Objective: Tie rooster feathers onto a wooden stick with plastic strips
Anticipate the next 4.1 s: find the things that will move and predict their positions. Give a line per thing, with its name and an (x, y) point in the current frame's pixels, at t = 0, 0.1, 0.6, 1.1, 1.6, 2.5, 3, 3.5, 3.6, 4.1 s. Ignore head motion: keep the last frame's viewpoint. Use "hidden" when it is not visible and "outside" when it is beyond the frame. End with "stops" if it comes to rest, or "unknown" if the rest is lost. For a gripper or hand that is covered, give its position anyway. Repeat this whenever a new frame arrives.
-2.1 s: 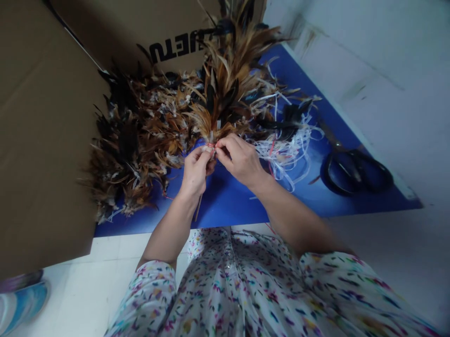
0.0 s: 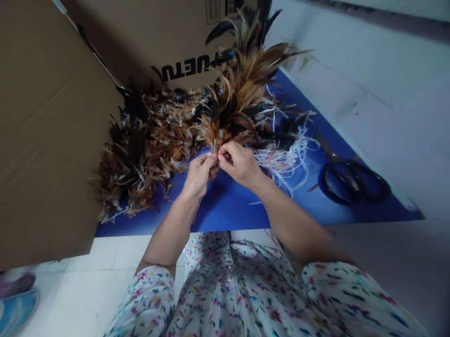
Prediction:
rooster feather duster on a wooden stick: (231, 97) (231, 97) (231, 98) (230, 100) (230, 101) (224, 100) (220, 100) (222, 99) (222, 100) (229, 102)

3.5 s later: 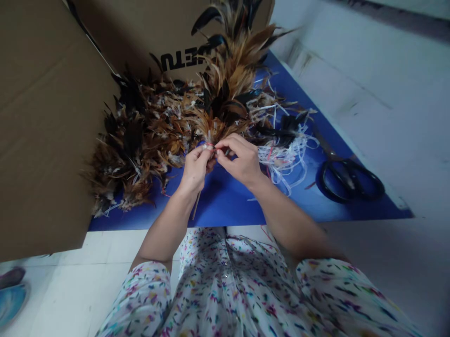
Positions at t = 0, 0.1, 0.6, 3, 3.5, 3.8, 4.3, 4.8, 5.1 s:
rooster feather duster on a wooden stick: (225, 90) (226, 91) (232, 94) (234, 92) (232, 85) (233, 89) (231, 92) (224, 98) (223, 98)

